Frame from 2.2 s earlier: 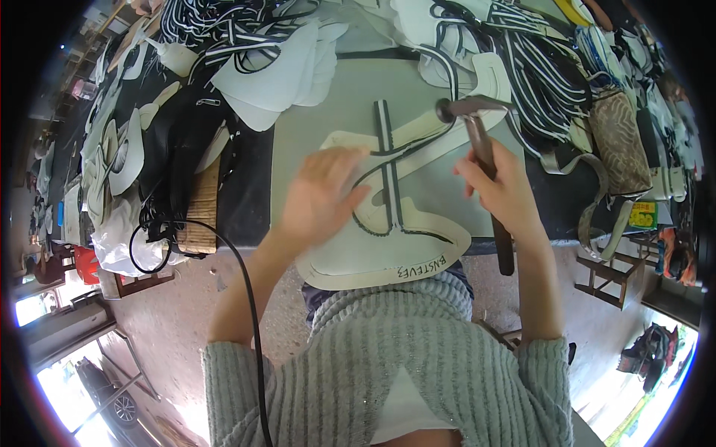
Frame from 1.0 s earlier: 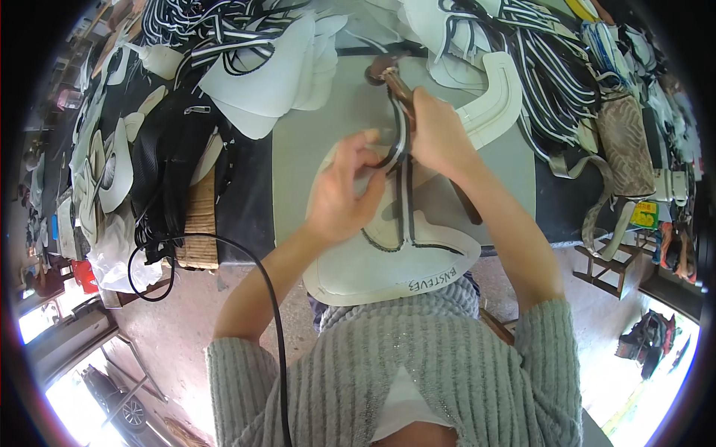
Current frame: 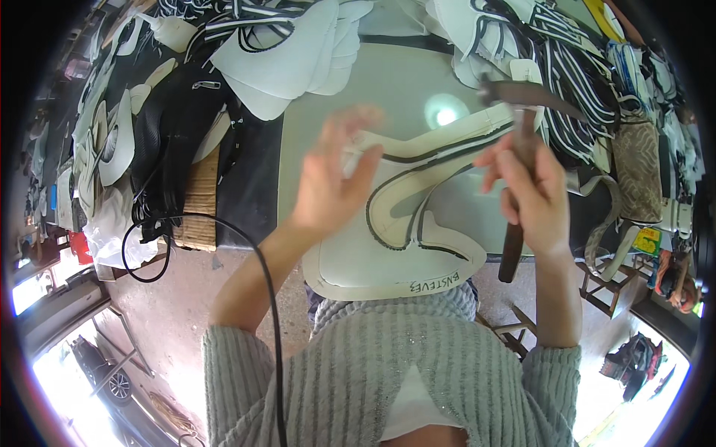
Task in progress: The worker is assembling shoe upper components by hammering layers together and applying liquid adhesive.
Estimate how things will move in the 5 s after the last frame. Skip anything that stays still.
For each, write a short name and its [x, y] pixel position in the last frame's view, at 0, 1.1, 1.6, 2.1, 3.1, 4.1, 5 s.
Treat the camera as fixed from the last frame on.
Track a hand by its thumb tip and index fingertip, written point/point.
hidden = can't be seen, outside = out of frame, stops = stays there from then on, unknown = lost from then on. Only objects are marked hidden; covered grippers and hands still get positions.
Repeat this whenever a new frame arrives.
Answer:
hammer with wooden handle: [524, 145] [472, 156] [469, 174] [459, 179] [447, 169] [444, 178] [448, 170]
cream shoe pattern template: [392, 212] [392, 212] [403, 218] [395, 226] stops
white shoe upper with striped trim: [352, 255] [367, 265] [370, 256] [363, 261] stops
left hand: [377, 164]/[373, 119] [377, 195]/[378, 152] [410, 172]/[412, 122] [402, 168]/[406, 127] [398, 174]/[402, 161] [394, 166]/[398, 142] [385, 168]/[391, 149]
right hand: [506, 149]/[501, 150] [466, 179]/[485, 184] [472, 191]/[490, 194] [463, 195]/[480, 191] [453, 185]/[473, 183] stops

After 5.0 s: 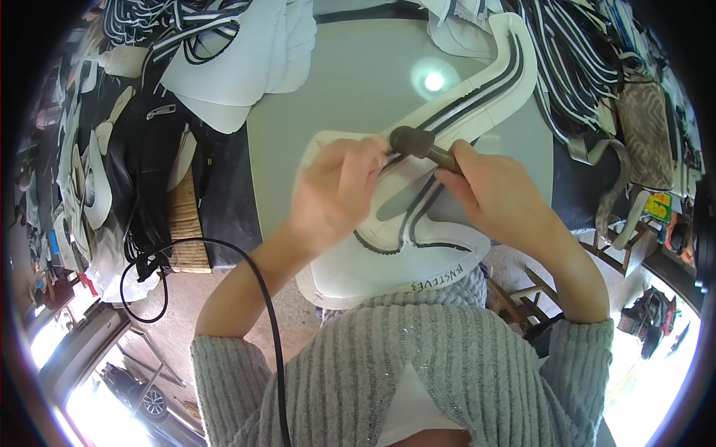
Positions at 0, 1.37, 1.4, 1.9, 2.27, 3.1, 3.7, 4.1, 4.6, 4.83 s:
hammer with wooden handle: [439, 156] [423, 170] [422, 170] [419, 169] [416, 171] [405, 168] [393, 159] [388, 154] [383, 143] [398, 144]
cream shoe pattern template: [384, 229] [378, 219] [378, 219] [368, 214] stops
white shoe upper with striped trim: [352, 268] [342, 263] stops
left hand: [367, 163]/[368, 143] [354, 166]/[358, 160] [351, 167]/[354, 157] [345, 170]/[351, 161] [343, 173]/[345, 158] [344, 174]/[343, 156] [341, 174]/[336, 163] [342, 172]/[320, 159] [338, 172]/[304, 141] [334, 167]/[299, 128]
right hand: [441, 174]/[464, 168] [424, 188]/[451, 187] [425, 188]/[451, 186] [425, 192]/[451, 188] [421, 190]/[449, 188] [412, 186]/[439, 183] [398, 179]/[426, 172] [391, 176]/[420, 170] [381, 164]/[415, 160] [394, 160]/[429, 160]

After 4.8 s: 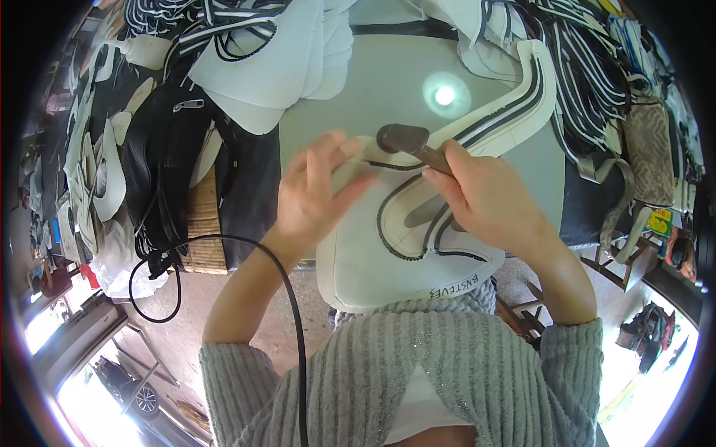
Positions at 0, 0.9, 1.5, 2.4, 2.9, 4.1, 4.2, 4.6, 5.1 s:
hammer with wooden handle: [431, 158] [438, 157] [445, 167] [488, 142] [474, 108] [458, 105] [457, 104] [457, 106] [516, 171]
white shoe upper with striped trim: [364, 270] [365, 254] [364, 253] [364, 259] [360, 257] [351, 252] [349, 252] [347, 251] [356, 259]
left hand: [363, 175]/[336, 135] [373, 181]/[354, 125] [359, 147]/[357, 115] [364, 167]/[389, 142] [431, 148]/[419, 108] [427, 144]/[425, 112] [425, 144]/[424, 113] [412, 146]/[415, 116] [408, 168]/[421, 121]
right hand: [427, 173]/[457, 174] [434, 174]/[463, 177] [446, 184]/[473, 185] [472, 169]/[496, 171] [459, 134]/[482, 129] [449, 135]/[471, 126] [448, 135]/[470, 125] [446, 134]/[469, 126] [485, 202]/[510, 194]

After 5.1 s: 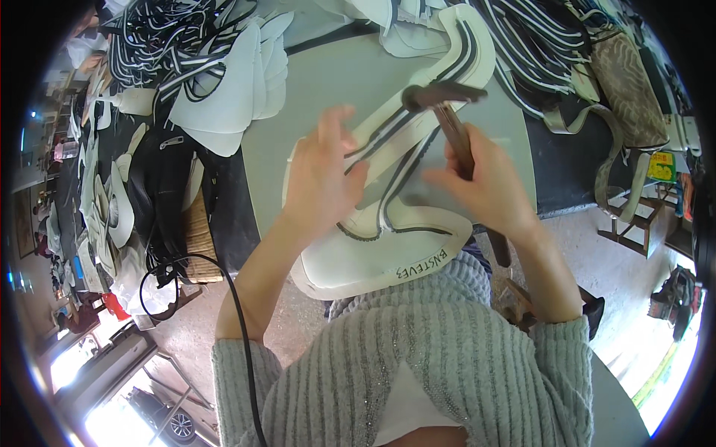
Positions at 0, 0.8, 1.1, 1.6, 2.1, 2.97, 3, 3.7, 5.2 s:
hammer with wooden handle: [456, 136] [451, 173] [453, 171] [457, 185] [451, 178] [450, 170] [448, 170] [446, 166] [476, 214]
white shoe upper with striped trim: [336, 255] [331, 251] [329, 249] [159, 76] [248, 70] [229, 103] stops
white shoe upper with striped trim: hidden hidden hidden outside outside [380, 15] [382, 40] hidden [406, 146]
left hand: [355, 160]/[350, 114] [361, 165]/[362, 115] [330, 183]/[340, 155] [105, 81]/[103, 63] [201, 92]/[194, 87] [464, 6]/[459, 2] outside unknown
right hand: [428, 175]/[457, 162] [431, 207]/[466, 186] [430, 207]/[467, 185] [439, 217]/[468, 193] [436, 210]/[460, 187] [431, 195]/[458, 188] [430, 196]/[456, 189] [432, 194]/[454, 187] [459, 132]/[447, 121]

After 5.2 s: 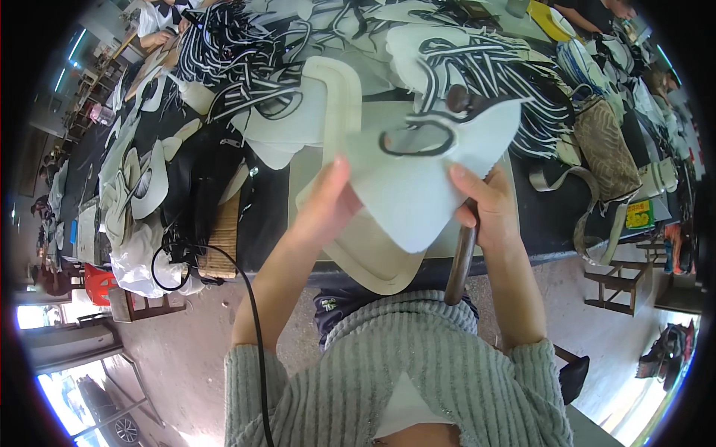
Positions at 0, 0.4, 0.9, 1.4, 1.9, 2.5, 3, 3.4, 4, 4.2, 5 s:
hammer with wooden handle: [468, 223] [465, 190] [440, 169] [429, 172] [429, 174] [439, 163] [444, 154] [442, 159] [441, 155] [432, 161] [438, 151]
white shoe upper with striped trim: [420, 184] [385, 252] [380, 248] [376, 247] [388, 246] [407, 227] [395, 255] [399, 258] [386, 257] [384, 259] [377, 262]
left hand: [366, 160]/[382, 153] [347, 228]/[334, 195] [343, 230]/[319, 187] [333, 218]/[304, 181] [360, 235]/[354, 199] [390, 239]/[397, 218] [396, 235]/[411, 214] [398, 238]/[412, 212] [415, 193]/[410, 156] [407, 193]/[401, 166] [416, 190]/[406, 162]
right hand: [459, 164]/[452, 161] [438, 206]/[457, 197] [425, 193]/[444, 178] [420, 198]/[437, 181] [420, 200]/[436, 179] [426, 185]/[445, 171] [429, 180]/[451, 166] [439, 187]/[451, 168] [438, 181]/[450, 164] [434, 186]/[447, 171] [435, 174]/[450, 162]

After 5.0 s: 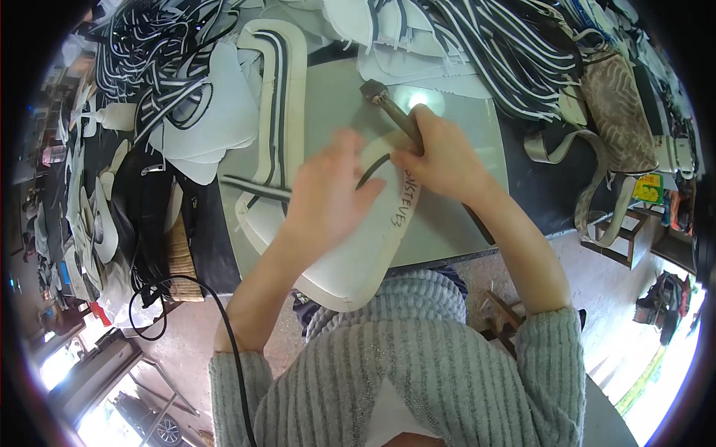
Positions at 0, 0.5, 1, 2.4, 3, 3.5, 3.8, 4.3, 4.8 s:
hammer with wooden handle: [403, 122] [404, 123] [410, 124] [430, 168] [430, 168] [429, 158] [447, 137] [458, 128] [503, 170]
white shoe upper with striped trim: [345, 263] [347, 263] [346, 263] [347, 266] [348, 267] [352, 272] [352, 272] [349, 253] [371, 256]
left hand: [376, 182]/[359, 148] [375, 167]/[371, 136] [374, 177]/[383, 163] [378, 174]/[378, 162] [372, 175]/[366, 157] [372, 179]/[371, 169] [371, 181]/[368, 165] [329, 174]/[309, 146] [362, 224]/[354, 191]
right hand: [401, 155]/[421, 136] [402, 154]/[420, 136] [410, 152]/[425, 140] [436, 183]/[460, 180] [435, 184]/[461, 182] [433, 174]/[458, 172] [441, 162]/[470, 163] [451, 150]/[471, 150] [435, 162]/[433, 126]

